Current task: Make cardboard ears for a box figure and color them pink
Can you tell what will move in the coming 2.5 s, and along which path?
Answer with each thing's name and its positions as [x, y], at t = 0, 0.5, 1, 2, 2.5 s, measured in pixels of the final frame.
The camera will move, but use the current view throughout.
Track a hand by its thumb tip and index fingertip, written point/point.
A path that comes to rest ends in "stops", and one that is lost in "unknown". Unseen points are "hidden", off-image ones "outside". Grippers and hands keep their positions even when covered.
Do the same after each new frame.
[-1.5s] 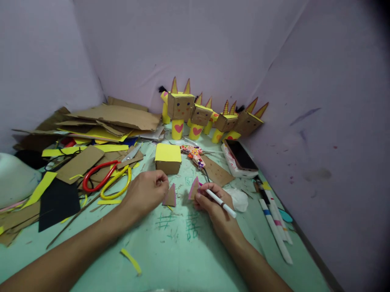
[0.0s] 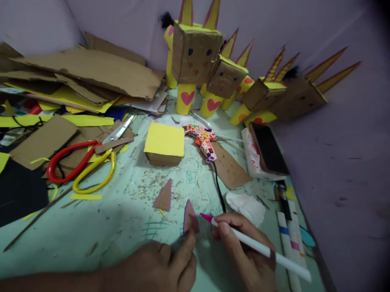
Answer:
pink-edged cardboard triangle ear: [190, 220] [187, 218] [189, 215] [188, 229] [188, 232]
white marker with pink tip: [251, 243] [211, 222] [226, 216] [241, 205] [236, 208]
left hand: [176, 274]/[191, 256] [173, 276]/[185, 263] [171, 267]/[181, 258] [162, 277]/[179, 265] [163, 270]/[178, 264]
right hand: [221, 224]/[215, 224] [198, 211]/[185, 200] [203, 201]/[197, 199] [221, 197]/[210, 199] [219, 201]/[209, 208]

